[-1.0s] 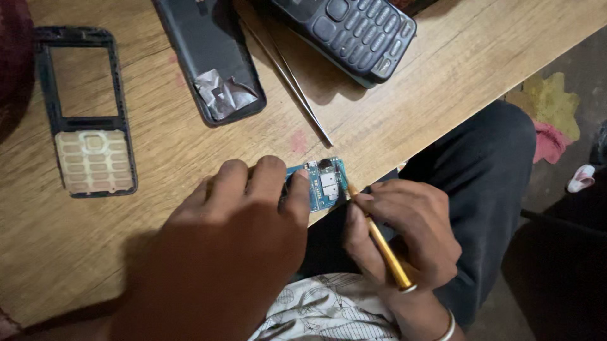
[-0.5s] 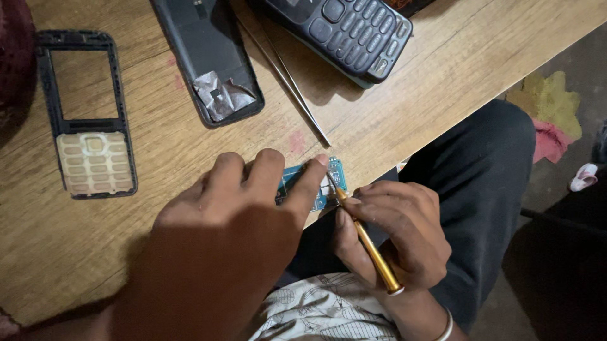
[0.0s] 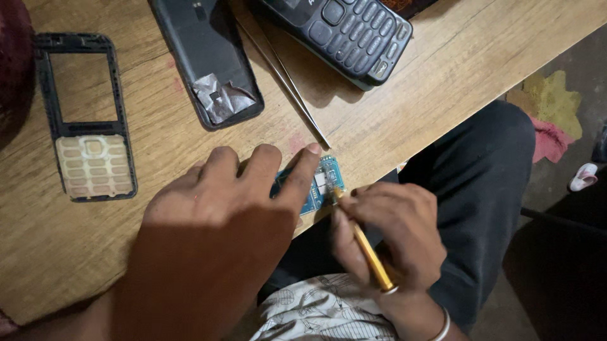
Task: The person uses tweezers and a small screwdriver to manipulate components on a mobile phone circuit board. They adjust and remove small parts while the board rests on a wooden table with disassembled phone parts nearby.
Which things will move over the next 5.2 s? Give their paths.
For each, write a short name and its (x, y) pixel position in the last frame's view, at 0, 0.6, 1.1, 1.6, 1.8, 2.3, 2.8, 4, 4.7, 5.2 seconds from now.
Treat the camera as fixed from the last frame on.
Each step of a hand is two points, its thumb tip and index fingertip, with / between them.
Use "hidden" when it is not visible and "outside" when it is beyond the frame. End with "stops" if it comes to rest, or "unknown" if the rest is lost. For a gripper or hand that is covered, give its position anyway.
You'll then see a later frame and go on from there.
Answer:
blue phone circuit board: (313, 192) (311, 194) (309, 194) (311, 193) (309, 194) (310, 193) (308, 195) (310, 195) (310, 193) (297, 202)
left hand: (279, 197)/(306, 152) (277, 197)/(306, 155) (289, 203)/(303, 154) (281, 194)/(300, 152) (282, 196)/(301, 152) (278, 190)/(300, 150) (276, 192)/(298, 149) (279, 191)/(298, 149) (274, 188)/(295, 150) (281, 228)/(276, 170)

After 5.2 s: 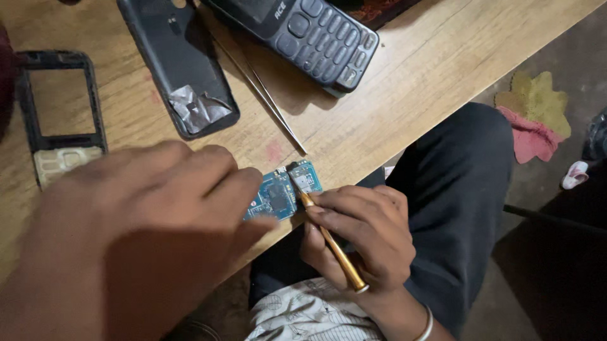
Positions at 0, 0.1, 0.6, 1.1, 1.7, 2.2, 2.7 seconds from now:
blue phone circuit board: (270, 197) (270, 197) (270, 197) (270, 197) (247, 207) (249, 209) (254, 206)
left hand: (260, 230)/(255, 174) (260, 224)/(253, 165) (253, 133)/(233, 102) (265, 234)/(229, 189) (277, 226)/(253, 177) (285, 232)/(258, 179) (290, 221)/(257, 181)

